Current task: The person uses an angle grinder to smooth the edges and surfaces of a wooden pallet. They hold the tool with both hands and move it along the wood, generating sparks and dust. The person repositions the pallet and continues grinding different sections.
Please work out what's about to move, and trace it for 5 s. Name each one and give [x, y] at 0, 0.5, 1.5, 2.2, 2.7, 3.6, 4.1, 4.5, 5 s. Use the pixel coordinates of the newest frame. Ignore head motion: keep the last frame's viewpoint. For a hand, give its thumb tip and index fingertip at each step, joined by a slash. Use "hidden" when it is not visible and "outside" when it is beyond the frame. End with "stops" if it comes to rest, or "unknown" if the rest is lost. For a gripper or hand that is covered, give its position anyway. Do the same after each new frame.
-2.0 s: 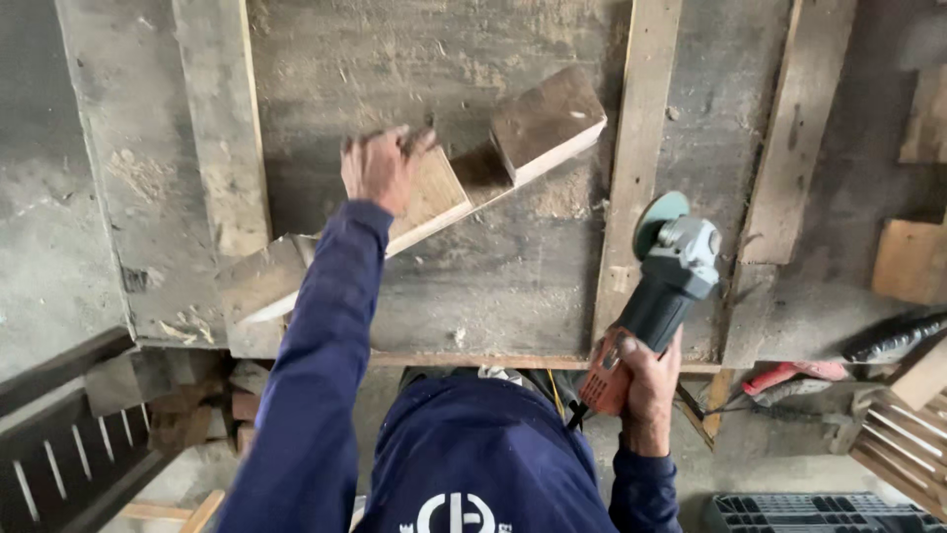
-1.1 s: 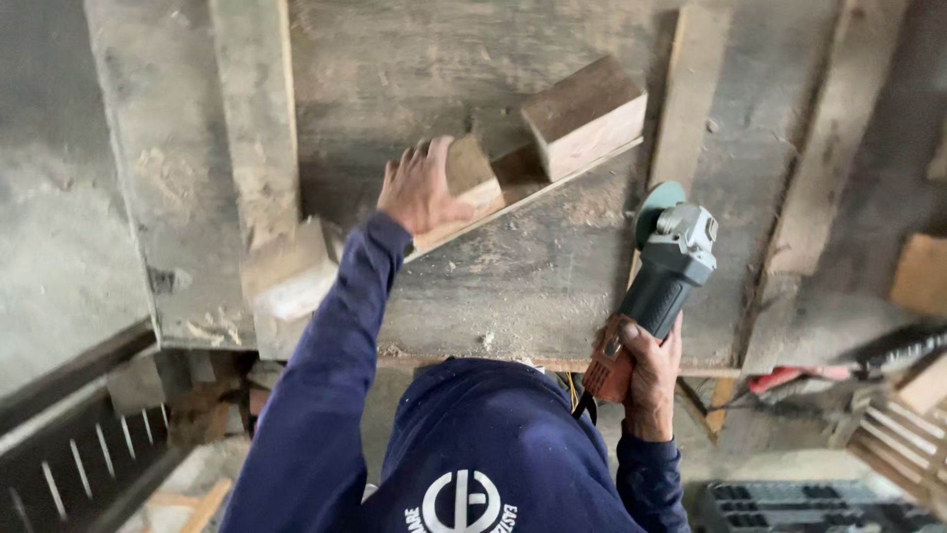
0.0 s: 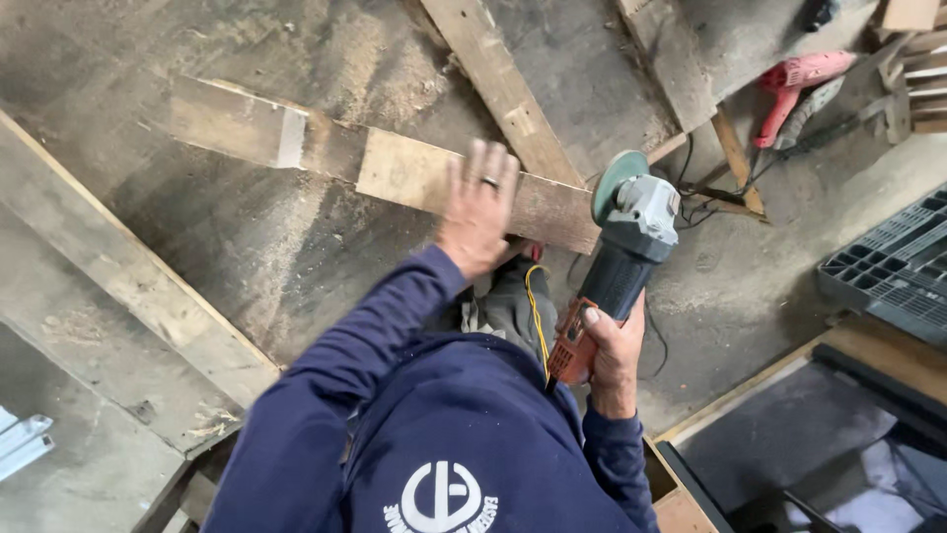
wooden pallet runner with three blocks: [402, 170] [404, 186] [382, 204] [382, 204] [382, 204] [448, 228] [487, 225] [519, 226] [519, 226]
orange and black angle grinder: [616, 275] [661, 286] [694, 300] [649, 346] [684, 374] [673, 327] [678, 321] [674, 322] [685, 322]
left hand: [492, 230]/[507, 158] [529, 252]/[559, 212] [643, 419]/[621, 331] [576, 417]/[627, 381] [737, 531]/[742, 529] [600, 255]/[592, 250] [605, 246]/[599, 243] [625, 277]/[625, 269] [670, 404]/[651, 331]
right hand: [590, 311]/[609, 282] [651, 323]/[633, 306] [680, 340]/[672, 308] [642, 352]/[630, 341] [682, 375]/[662, 364] [669, 340]/[662, 318] [679, 330]/[660, 309] [678, 327]/[658, 312] [680, 329]/[664, 317]

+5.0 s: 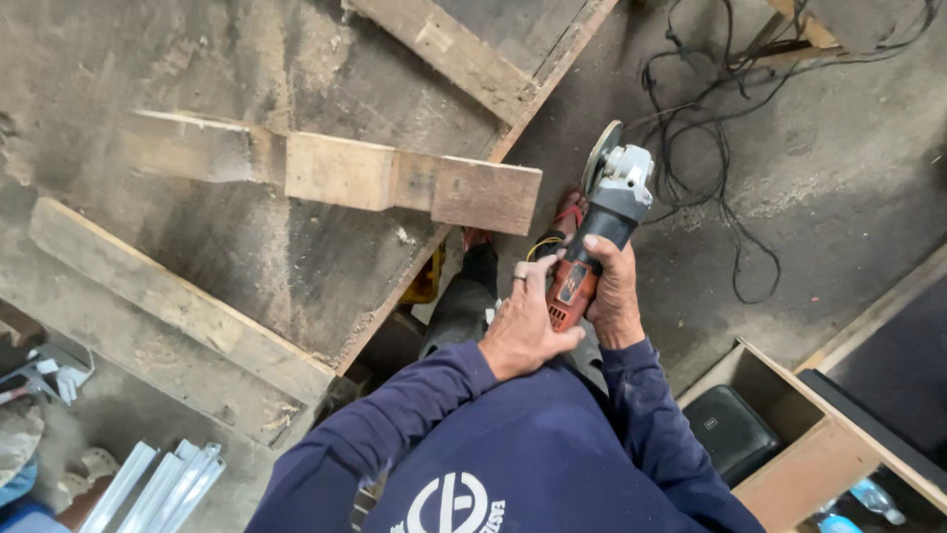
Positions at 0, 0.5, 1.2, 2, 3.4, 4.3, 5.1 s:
orange and black angle grinder: [602, 231] [591, 232] [598, 225] [599, 232] [592, 235] [590, 233] [563, 256]
left hand: [582, 336]/[552, 252] [578, 332]/[568, 301] [557, 338]/[564, 311] [561, 342]/[582, 308] [566, 333]/[578, 302] [562, 327]/[572, 298] [470, 151]/[464, 160]
right hand: [591, 242]/[588, 227] [576, 247]/[571, 234] [580, 245]/[586, 225] [583, 254]/[583, 240] [579, 251]/[576, 245] [576, 249]/[570, 249] [554, 277]/[552, 242]

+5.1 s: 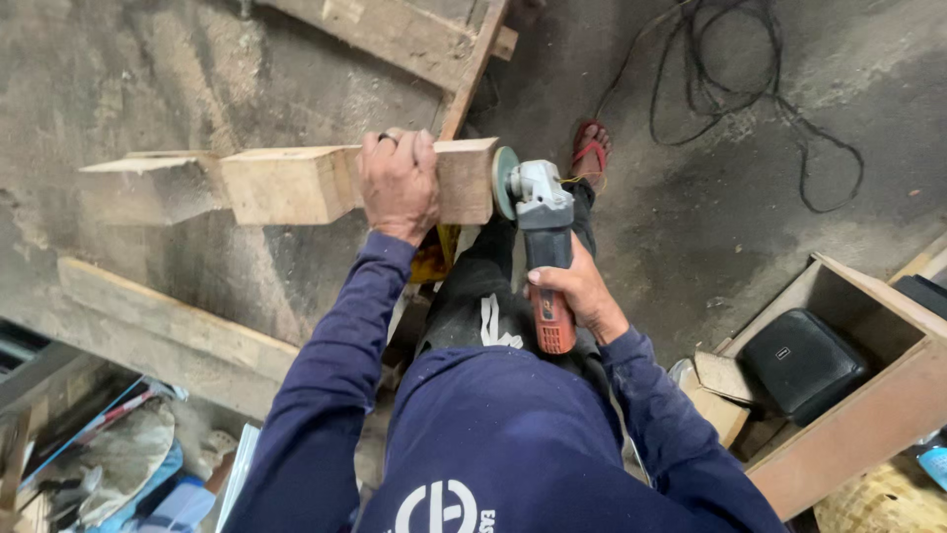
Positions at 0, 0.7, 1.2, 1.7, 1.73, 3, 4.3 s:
wooden pallet runner with three blocks: [289, 185] [285, 182] [288, 177] [289, 179] [289, 176] [283, 172] [276, 169]
orange and black angle grinder: [546, 247] [545, 236] [546, 232] [543, 250] [543, 247] [535, 274] [540, 236]
right hand: [535, 275]/[536, 230] [537, 259]/[535, 218] [536, 265]/[535, 220] [533, 281]/[537, 220] [532, 280]/[535, 224] [518, 306]/[527, 256] [527, 262]/[541, 221]

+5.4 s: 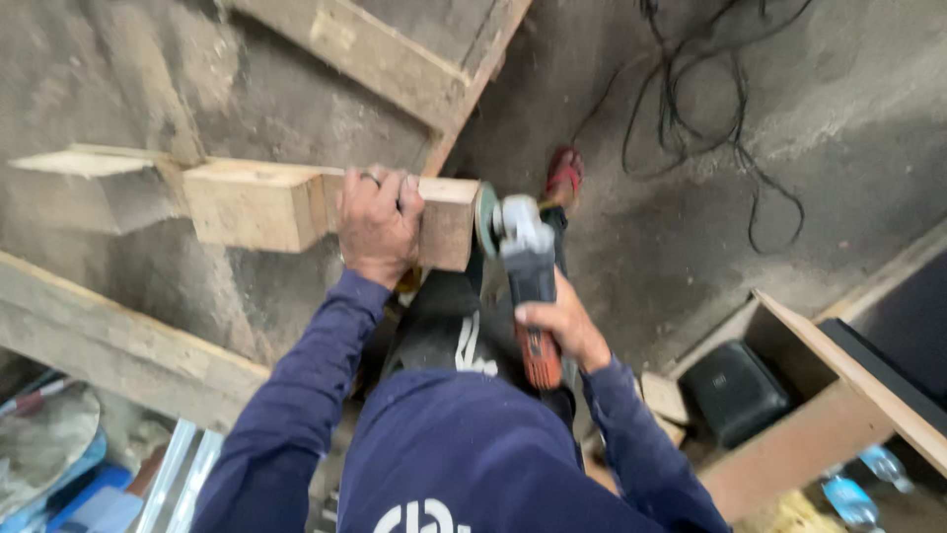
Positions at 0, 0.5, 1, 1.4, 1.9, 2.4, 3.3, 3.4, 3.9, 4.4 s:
wooden pallet runner with three blocks: [252, 204] [253, 209] [259, 211] [267, 220] [275, 225] [275, 226] [268, 212] [268, 215] [261, 210] [259, 211]
orange and black angle grinder: [530, 281] [536, 307] [533, 283] [526, 317] [526, 318] [534, 293] [535, 270] [536, 269] [536, 283] [535, 292]
right hand: [526, 319]/[521, 269] [528, 329]/[522, 285] [524, 316]/[524, 272] [512, 350]/[522, 285] [512, 348]/[523, 290] [518, 317]/[537, 258] [520, 307]/[529, 238] [523, 302]/[529, 239] [521, 308]/[530, 252] [520, 321]/[532, 261]

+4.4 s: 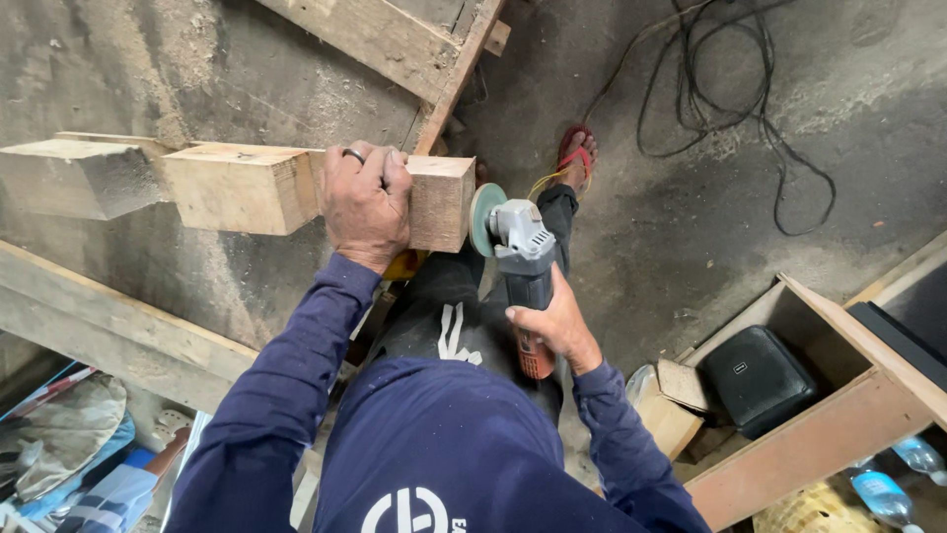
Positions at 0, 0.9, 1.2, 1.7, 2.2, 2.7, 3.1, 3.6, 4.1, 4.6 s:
wooden pallet runner with three blocks: [237, 187] [230, 212] [236, 212] [214, 226] [228, 207] [225, 203] [230, 191] [227, 234] [236, 180] [183, 224]
orange and black angle grinder: [527, 281] [555, 278] [583, 288] [568, 325] [552, 351] [537, 344] [540, 333] [583, 324] [553, 305] [579, 313]
left hand: [397, 155]/[398, 160] [358, 175]/[351, 155] [403, 235]/[363, 201] [403, 265]/[409, 168] [421, 236]/[422, 134] [419, 238]/[421, 137] [424, 230]/[422, 138] [436, 296]/[381, 253] [257, 128]/[177, 192] [245, 260]/[90, 166]
right hand: [511, 311]/[524, 250] [541, 309]/[554, 266] [562, 315]/[577, 270] [546, 350]/[562, 305] [536, 382]/[545, 325] [519, 376]/[527, 320] [529, 367]/[533, 311] [569, 355]/[581, 318] [536, 330]/[550, 293] [559, 333]/[577, 305]

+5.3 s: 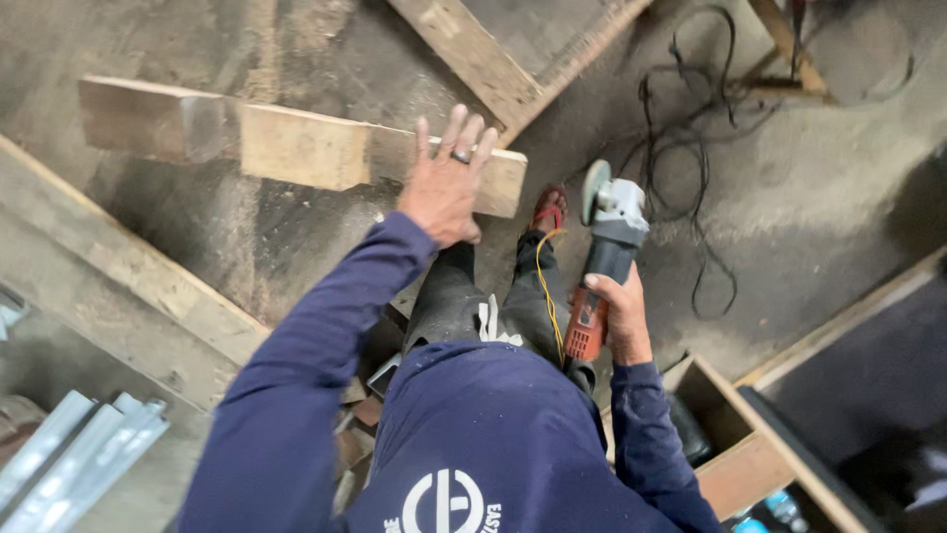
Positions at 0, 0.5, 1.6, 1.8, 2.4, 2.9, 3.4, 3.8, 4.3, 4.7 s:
wooden pallet runner with three blocks: [303, 147] [327, 161] [346, 156] [348, 154] [341, 144] [341, 150] [342, 148] [343, 145] [336, 139] [332, 146]
orange and black angle grinder: [608, 261] [576, 262] [570, 255] [569, 244] [569, 248] [565, 260] [566, 268] [567, 269] [562, 263] [556, 270]
left hand: [471, 232]/[478, 131] [481, 234]/[485, 165] [495, 150]/[482, 157] [497, 149]/[485, 159] [496, 146]/[484, 158] [496, 143]/[482, 155] [494, 138]/[479, 151] [492, 138]/[479, 150] stops
right hand: [592, 278]/[602, 260] [570, 286]/[565, 249] [566, 271]/[559, 228] [561, 267]/[558, 232] [571, 269]/[561, 244] [565, 278]/[554, 250] [568, 282]/[552, 260] [564, 287]/[554, 247] [555, 291]/[555, 240] [548, 294]/[550, 248]

